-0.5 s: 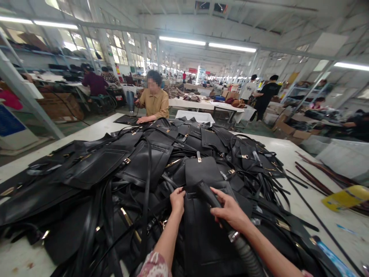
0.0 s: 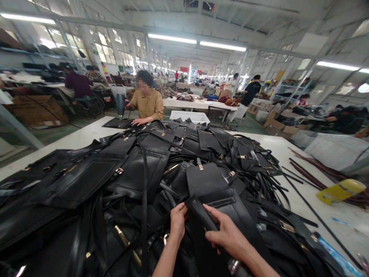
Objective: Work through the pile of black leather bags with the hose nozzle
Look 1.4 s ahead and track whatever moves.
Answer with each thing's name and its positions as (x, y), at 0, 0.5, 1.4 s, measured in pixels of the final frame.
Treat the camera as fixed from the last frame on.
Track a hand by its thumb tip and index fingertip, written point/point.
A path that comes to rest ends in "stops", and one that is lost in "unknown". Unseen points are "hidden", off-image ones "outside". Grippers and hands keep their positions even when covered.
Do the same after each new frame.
black nozzle with gray ribbed hose: (206, 222) (207, 220) outside
black leather bag with flap and gold clasp: (214, 209) (218, 210) (226, 217)
left hand: (192, 205)/(192, 202) (191, 206)/(191, 205) (217, 260)/(219, 262)
right hand: (206, 228)/(200, 200) (206, 229)/(200, 200) outside

